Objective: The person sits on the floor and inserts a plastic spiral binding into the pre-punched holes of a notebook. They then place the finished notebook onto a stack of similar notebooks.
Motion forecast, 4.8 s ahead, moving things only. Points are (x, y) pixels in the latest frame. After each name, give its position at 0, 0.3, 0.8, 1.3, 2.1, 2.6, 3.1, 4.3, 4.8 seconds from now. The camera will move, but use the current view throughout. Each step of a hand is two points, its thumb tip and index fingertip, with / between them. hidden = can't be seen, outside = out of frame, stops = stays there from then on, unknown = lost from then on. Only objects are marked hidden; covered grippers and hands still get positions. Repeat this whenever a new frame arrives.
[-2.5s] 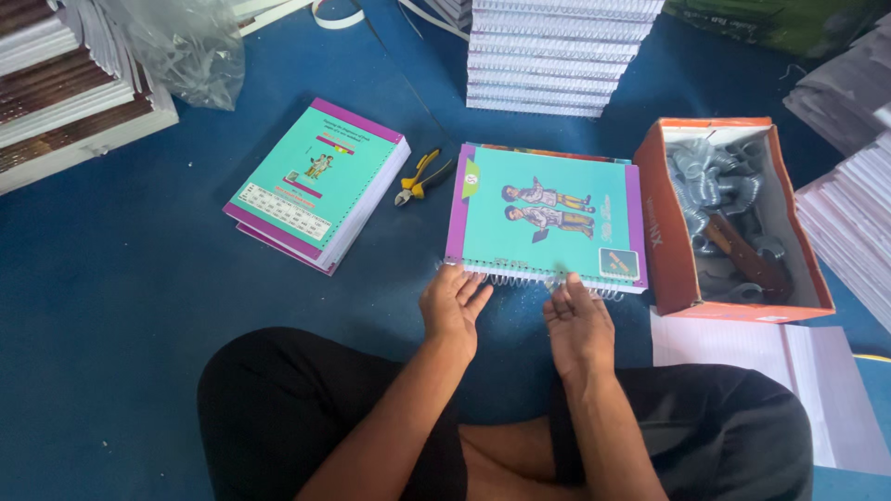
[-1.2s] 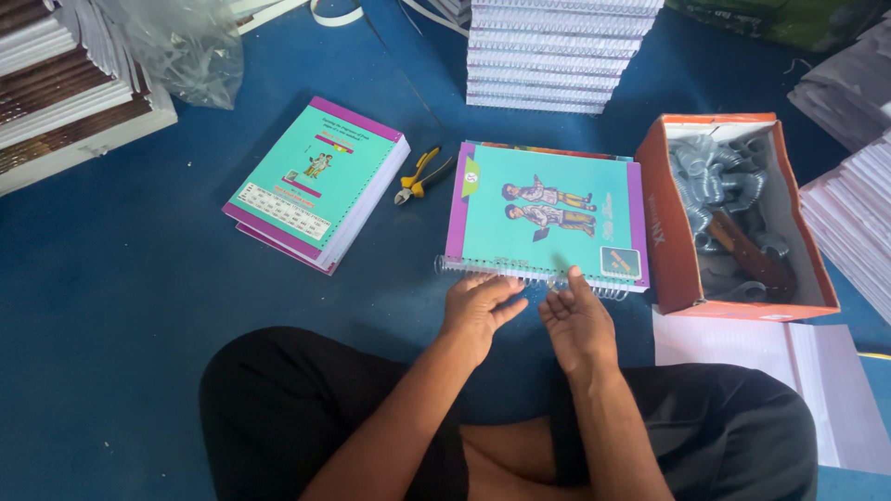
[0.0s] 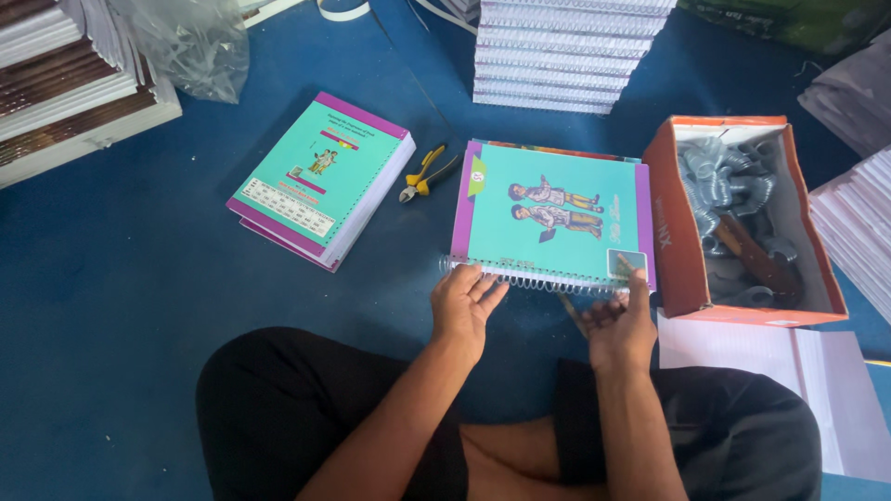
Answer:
left hand: (473, 265)/(481, 259) (477, 252)/(478, 269) (516, 274)/(512, 271) (485, 266)/(490, 265) (464, 259)/(473, 256) (470, 251)/(472, 263) (484, 254)/(487, 274) (503, 262)/(502, 274) (474, 251)/(474, 270)
right hand: (644, 275)/(621, 295) (610, 278)/(591, 272) (580, 269)/(568, 276) (563, 270)/(561, 281) (594, 272)/(585, 282) (596, 278)/(582, 282) (575, 284)/(581, 285) (581, 284)/(582, 281) (593, 285)/(588, 284)

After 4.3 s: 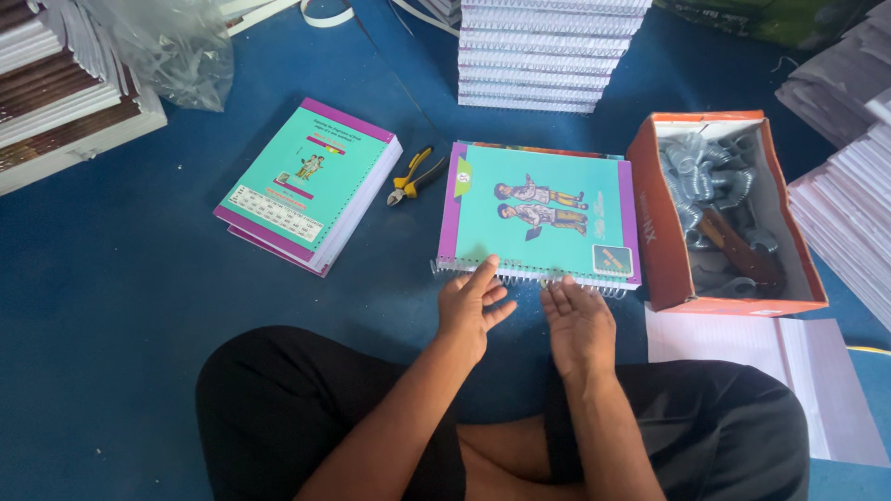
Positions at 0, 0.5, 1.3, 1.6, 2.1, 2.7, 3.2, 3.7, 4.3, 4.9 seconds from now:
left hand: (494, 261)/(494, 273) (465, 251)/(466, 270) (497, 264)/(497, 278) (497, 263)/(496, 278) (474, 265)/(477, 260) (499, 271)/(501, 263) (482, 258)/(494, 277) (476, 258)/(473, 278) (481, 266)/(478, 270) (461, 261)/(469, 259)
right hand: (572, 282)/(572, 279) (584, 282)/(579, 281) (629, 294)/(620, 291) (629, 289)/(623, 292) (640, 270)/(614, 290) (586, 272)/(585, 278) (563, 280)/(567, 274) (546, 286)/(554, 271) (557, 276)/(545, 276) (555, 273)/(547, 279)

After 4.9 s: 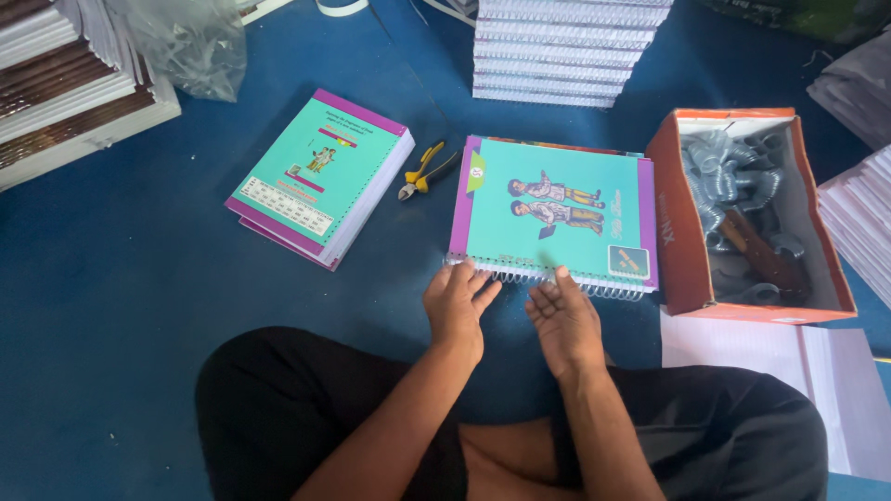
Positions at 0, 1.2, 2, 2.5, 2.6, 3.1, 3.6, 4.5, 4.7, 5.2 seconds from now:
left hand: (466, 259)/(475, 257) (490, 257)/(492, 261) (487, 265)/(490, 263) (511, 272)/(509, 267) (514, 274)/(512, 269) (493, 263)/(496, 270) (479, 257)/(477, 272) (476, 254)/(477, 266) (477, 257)/(478, 266) (456, 256)/(463, 255)
right hand: (562, 272)/(554, 278) (606, 273)/(595, 279) (592, 265)/(572, 271) (560, 266)/(559, 272) (563, 265)/(554, 279) (568, 281)/(570, 278) (580, 281)/(570, 274) (631, 295)/(613, 289) (638, 292)/(614, 292) (644, 273)/(619, 291)

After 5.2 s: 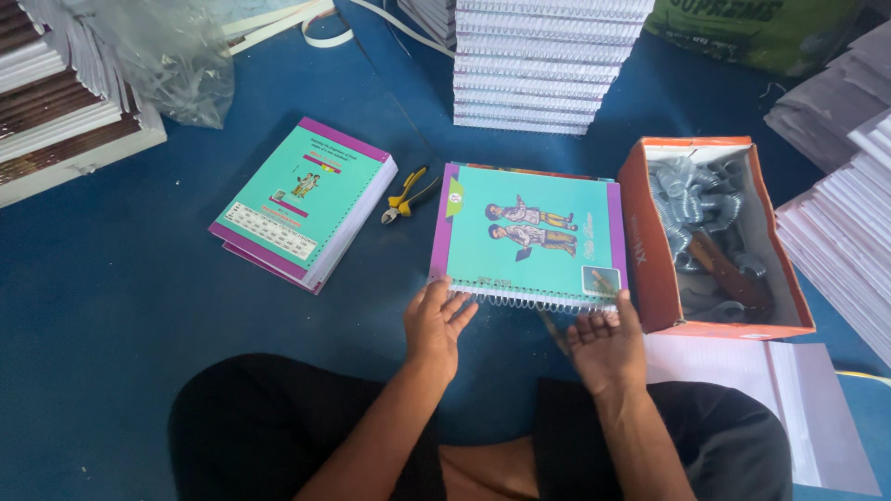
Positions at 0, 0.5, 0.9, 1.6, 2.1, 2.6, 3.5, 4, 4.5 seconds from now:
left hand: (444, 278)/(451, 277) (446, 270)/(452, 289) (466, 278)/(468, 281) (460, 274)/(461, 289) (462, 274)/(466, 289) (463, 275)/(473, 287) (489, 287)/(492, 290) (489, 291)/(493, 291) (502, 299)/(501, 293)
right hand: (626, 293)/(603, 310) (630, 295)/(600, 302) (632, 291)/(596, 300) (571, 299)/(556, 297) (559, 298)/(547, 294) (556, 292)/(543, 295) (629, 301)/(600, 307) (592, 290)/(574, 301) (566, 288)/(555, 299)

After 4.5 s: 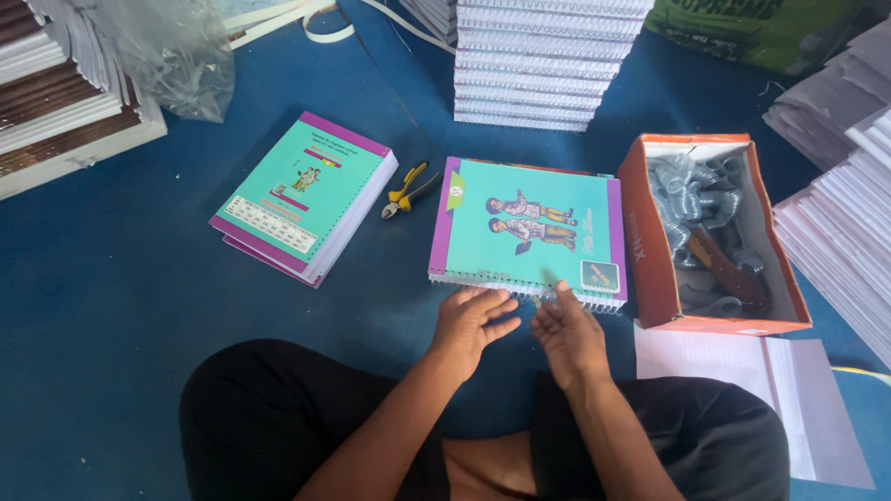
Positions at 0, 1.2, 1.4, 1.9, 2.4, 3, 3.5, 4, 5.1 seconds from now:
teal and purple notebook: (528, 227) (525, 226) (525, 226) (528, 227) (537, 227) (566, 278) (535, 281) stops
clear plastic spiral coil: (525, 294) (524, 295) (525, 295) (531, 287) (540, 264) (573, 254) (538, 259) stops
left hand: (500, 293)/(500, 288) (463, 269)/(471, 284) (427, 264)/(434, 273) (427, 250)/(431, 242) (449, 256)/(440, 222) (452, 258)/(441, 231) (453, 287)/(424, 232) (459, 280)/(448, 254) (460, 276)/(440, 232)
right hand: (564, 283)/(553, 295) (581, 293)/(563, 292) (590, 290)/(574, 290) (615, 322)/(625, 269) (624, 285)/(643, 267) (671, 279)/(694, 258) (615, 307)/(637, 252) (613, 304)/(611, 275) (608, 302)/(601, 275)

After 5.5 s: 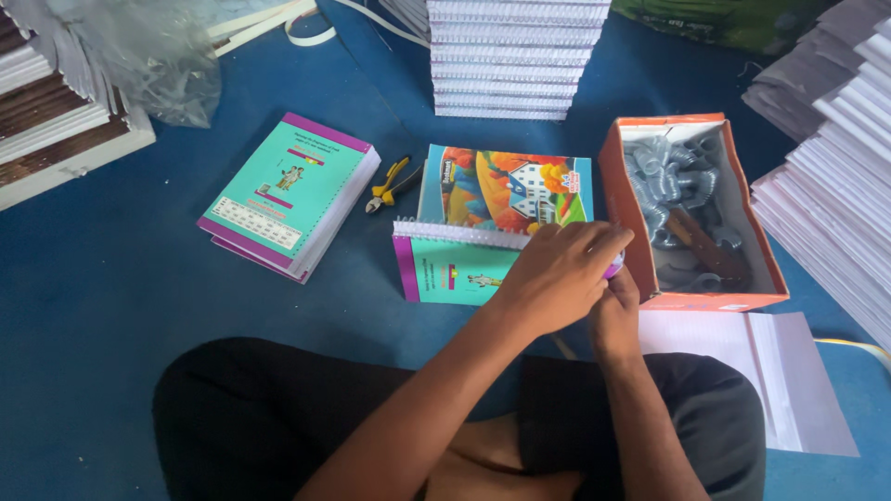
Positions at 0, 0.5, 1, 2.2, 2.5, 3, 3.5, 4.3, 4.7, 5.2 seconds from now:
teal and purple notebook: (501, 266) (500, 264) (499, 265) (501, 275) (501, 274) (501, 272) (501, 270) (513, 282) (533, 253) (505, 270)
clear plastic spiral coil: (504, 241) (504, 238) (502, 241) (503, 251) (504, 250) (504, 246) (504, 243) (513, 255) (531, 217) (488, 241)
left hand: (606, 274)/(623, 236) (603, 261)/(612, 237) (604, 261)/(604, 249) (610, 266)/(612, 259) (610, 262)/(616, 247) (609, 269)/(606, 251) (593, 268)/(595, 241) (503, 264)/(506, 246) (531, 217)/(518, 201) (527, 218)/(503, 139)
right hand: (590, 277)/(586, 250) (618, 267)/(610, 259) (618, 265)/(611, 266) (634, 255)/(619, 250) (639, 253)/(620, 247) (634, 254)/(626, 253) (601, 272)/(597, 241) (619, 260)/(635, 241) (601, 261)/(574, 259) (542, 276)/(512, 269)

